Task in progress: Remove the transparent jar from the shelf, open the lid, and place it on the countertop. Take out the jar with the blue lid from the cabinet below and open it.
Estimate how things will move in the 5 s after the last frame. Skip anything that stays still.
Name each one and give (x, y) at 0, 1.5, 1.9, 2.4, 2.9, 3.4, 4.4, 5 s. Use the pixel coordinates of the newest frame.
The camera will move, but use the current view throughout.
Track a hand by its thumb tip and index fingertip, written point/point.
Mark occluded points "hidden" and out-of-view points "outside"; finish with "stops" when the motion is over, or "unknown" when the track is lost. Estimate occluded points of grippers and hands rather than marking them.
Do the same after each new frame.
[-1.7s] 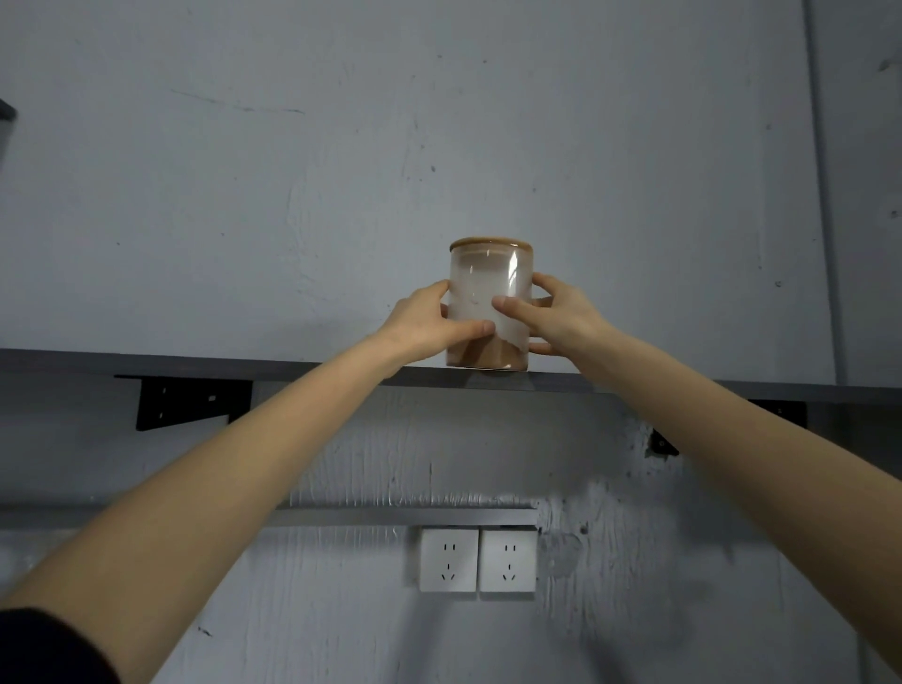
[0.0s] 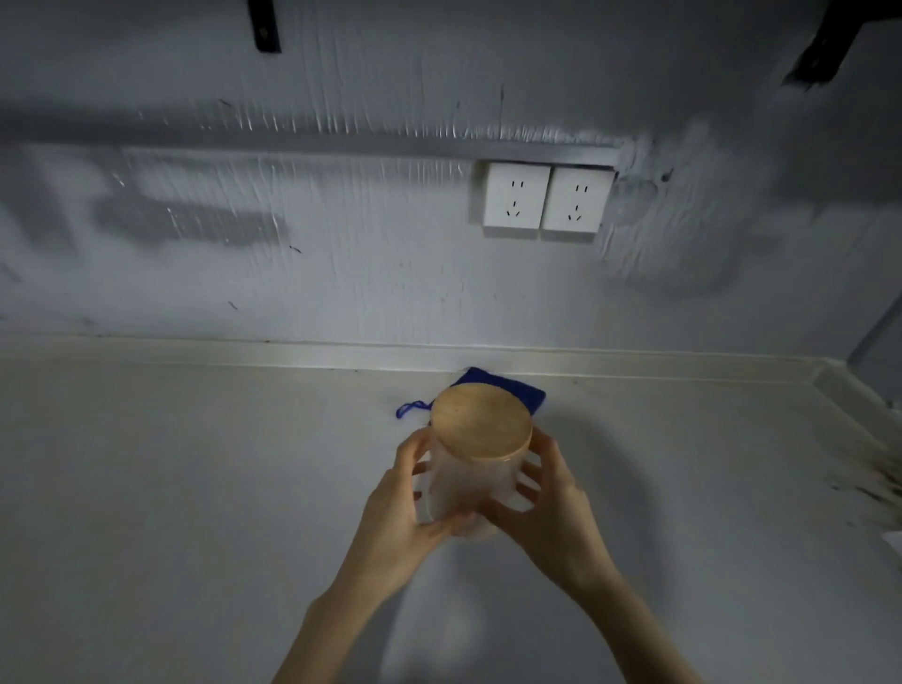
transparent glass jar: (474, 479) (446, 544) (443, 546) (443, 548) (441, 539) (441, 522) (443, 521) (443, 507)
round wooden lid: (481, 419) (439, 484) (441, 490) (439, 495) (431, 475) (542, 470) (549, 520) (549, 520)
left hand: (483, 513)/(440, 426) (482, 546)/(439, 466) (477, 547)/(440, 463) (464, 553)/(442, 471) (447, 558)/(437, 471) (457, 558)/(434, 465) (466, 568)/(417, 464) (410, 636)/(383, 564)
right hand: (465, 505)/(505, 418) (418, 520)/(444, 437) (448, 522)/(428, 466) (462, 541)/(409, 458) (428, 486)/(417, 472) (561, 453)/(529, 468) (582, 532)/(588, 512) (524, 643)/(543, 574)

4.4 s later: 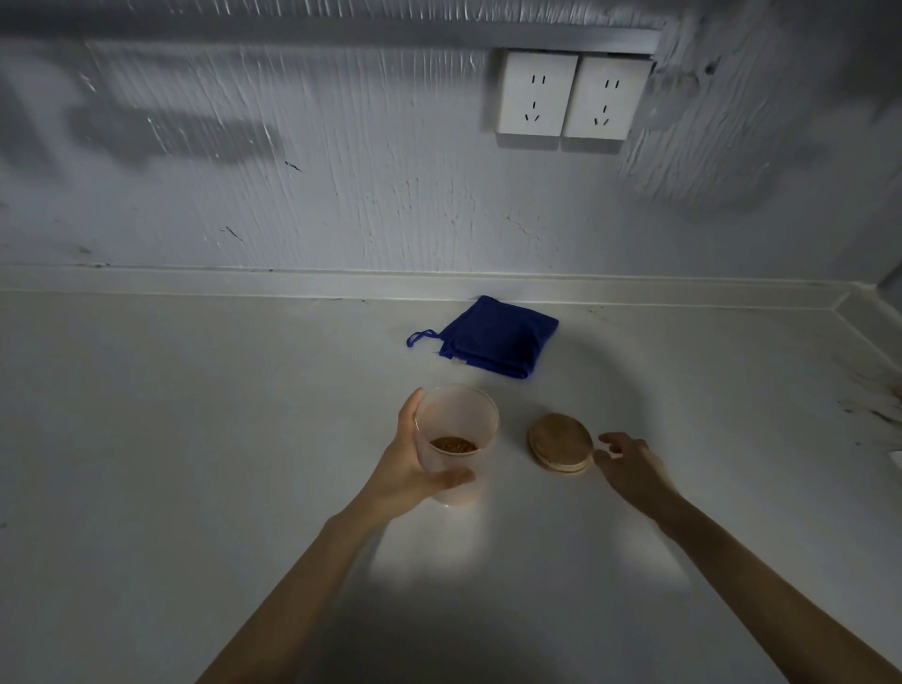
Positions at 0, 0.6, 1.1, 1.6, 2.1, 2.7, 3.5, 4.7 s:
transparent glass jar: (455, 443) (456, 419) stops
teal blue lid: hidden hidden outside outside outside (444, 663) outside outside
left hand: (480, 482)/(430, 388) (428, 541)/(399, 479) outside outside outside outside/(421, 659) outside outside
right hand: (592, 452)/(598, 434) (535, 548)/(554, 489) outside outside outside outside/(453, 628) outside outside

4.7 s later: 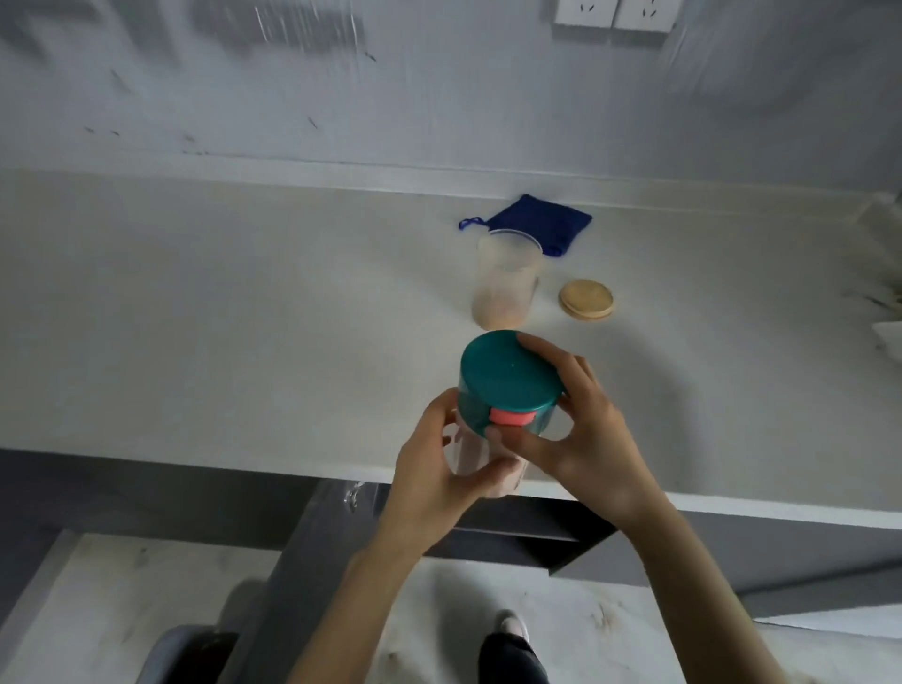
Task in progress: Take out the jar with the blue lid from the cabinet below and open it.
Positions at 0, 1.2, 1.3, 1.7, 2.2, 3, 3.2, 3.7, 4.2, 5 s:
frosted plastic powder jar: (489, 454) (514, 317) (514, 317) (510, 325) (508, 324) (510, 337) (506, 344) (499, 339) stops
teal blue lid: (510, 378) (532, 266) (534, 265) (528, 272) (531, 262) (528, 269) (525, 271) (521, 275) (523, 265) (513, 266)
left hand: (521, 456)/(486, 392) (538, 327)/(510, 284) (539, 328)/(511, 282) (536, 341)/(507, 288) (535, 342)/(507, 289) (543, 341)/(516, 288) (537, 343)/(513, 290) (529, 349)/(523, 300) (536, 331)/(508, 286) (522, 338)/(512, 294)
right hand: (488, 425)/(517, 333) (519, 293)/(531, 240) (521, 290)/(530, 240) (514, 292)/(527, 245) (518, 297)/(529, 246) (512, 296)/(517, 255) (512, 304)/(503, 258) (528, 320)/(481, 273) (521, 305)/(496, 259) (508, 302)/(486, 266)

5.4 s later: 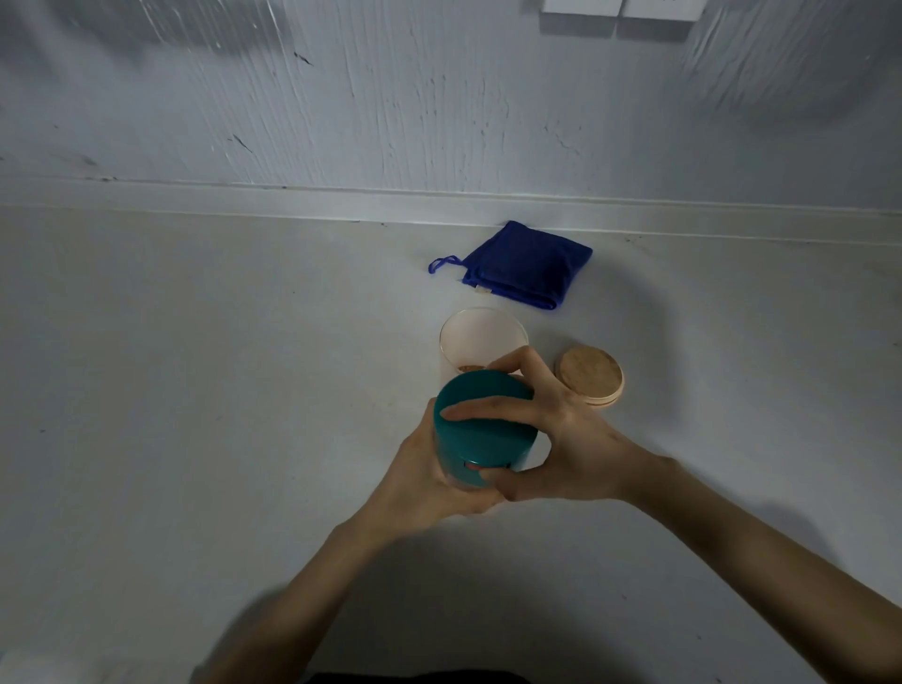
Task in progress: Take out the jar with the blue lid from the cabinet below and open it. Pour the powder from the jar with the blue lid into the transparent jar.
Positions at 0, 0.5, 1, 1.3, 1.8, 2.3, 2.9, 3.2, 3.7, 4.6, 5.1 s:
frosted plastic powder jar: (472, 489) (460, 484) (476, 506) (483, 454) (478, 446) stops
teal blue lid: (485, 424) (480, 424) (498, 438) (560, 321) (606, 443) (605, 459) (588, 461) (588, 461) (513, 521) (587, 451) (576, 445)
left hand: (507, 493)/(484, 415) (519, 480)/(477, 401) (503, 533)/(499, 441) (506, 516)/(493, 415) (503, 499)/(480, 409) (503, 501)/(480, 407) (502, 498)/(480, 408) stops
right hand: (480, 475)/(446, 403) (454, 477)/(442, 375) (499, 455)/(438, 360) (567, 320)/(528, 281) (589, 402)/(574, 417) (558, 464)/(558, 388) (548, 418)/(564, 364) (553, 432)/(566, 377) (488, 572)/(536, 454) (618, 435)/(610, 422) (578, 424)/(588, 387)

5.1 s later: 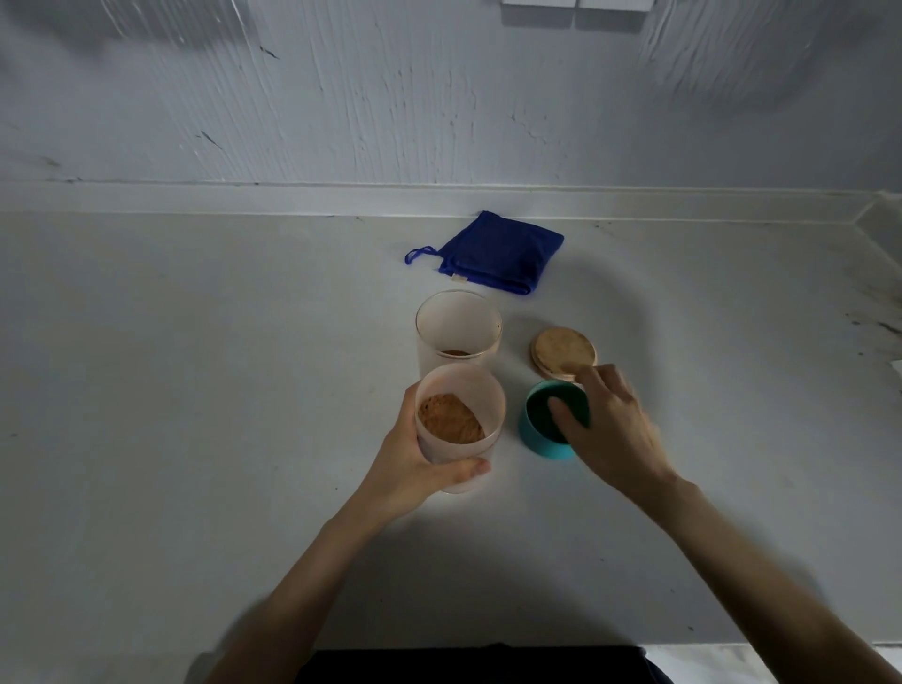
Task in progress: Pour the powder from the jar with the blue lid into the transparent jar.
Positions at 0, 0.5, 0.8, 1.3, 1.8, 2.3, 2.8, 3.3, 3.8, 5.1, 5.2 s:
frosted plastic powder jar: (459, 420) (451, 420) (457, 418) (560, 277) (535, 288) (529, 291) stops
left hand: (487, 469)/(457, 392) (454, 471)/(427, 407) (449, 465)/(438, 413) (482, 361)/(403, 276) (480, 360)/(436, 289) stops
right hand: (552, 398)/(561, 363) (432, 474)/(467, 386) (433, 484)/(468, 388) (562, 348)/(577, 238) (570, 330)/(541, 236) (571, 310)/(523, 235) (568, 312)/(527, 231) (571, 304)/(523, 234) (565, 299)/(516, 237) (571, 303)/(516, 235) (571, 306)/(518, 236)

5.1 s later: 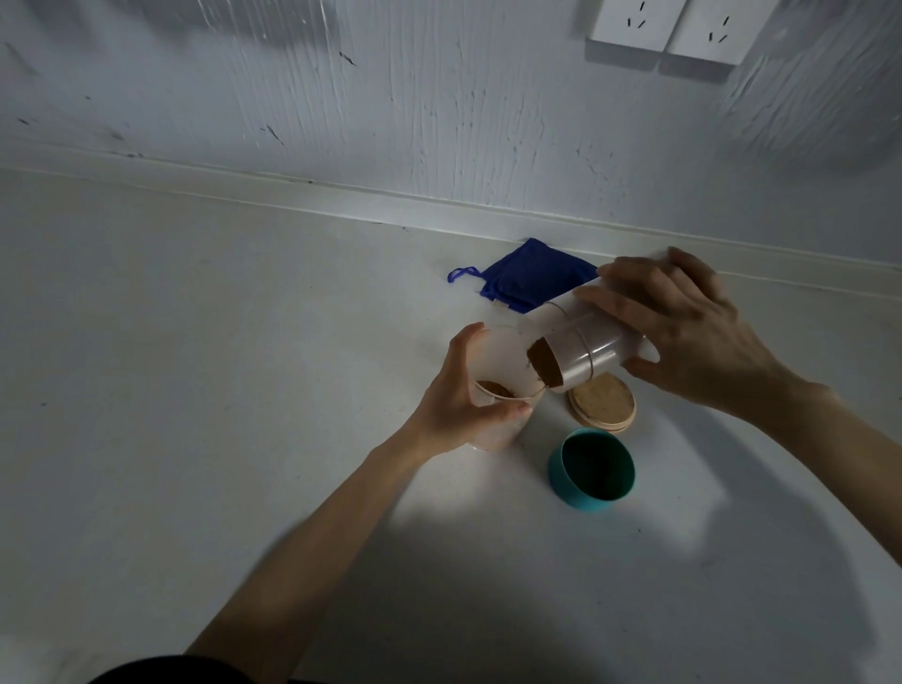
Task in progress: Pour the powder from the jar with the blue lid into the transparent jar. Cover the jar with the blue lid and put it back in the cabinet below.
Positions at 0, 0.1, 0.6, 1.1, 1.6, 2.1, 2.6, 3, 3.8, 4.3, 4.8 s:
frosted plastic powder jar: (584, 337) (585, 333) (580, 329) (620, 335) (554, 457) (507, 489) (506, 491) (508, 490) (487, 523) (484, 528) (489, 514)
teal blue lid: (591, 470) (591, 470) (591, 470) (591, 470) (591, 470) (591, 470) (592, 469) (595, 476) (534, 477) (522, 472) (522, 462)
left hand: (524, 399)/(486, 320) (525, 399)/(485, 320) (525, 401)/(486, 322) (524, 407)/(474, 316) (506, 480)/(486, 417) (540, 548)/(512, 456) (512, 540)/(505, 460) (520, 541)/(505, 455) (512, 531)/(501, 452) (513, 534)/(501, 453) (542, 534)/(507, 435)
right hand: (626, 353)/(585, 280) (626, 357)/(586, 280) (611, 368)/(595, 280) (592, 379)/(647, 301) (514, 510)/(571, 431) (497, 542)/(531, 444) (548, 501)/(629, 443) (560, 517)/(618, 442) (521, 532)/(507, 390) (513, 513)/(492, 409) (496, 512)/(509, 401)

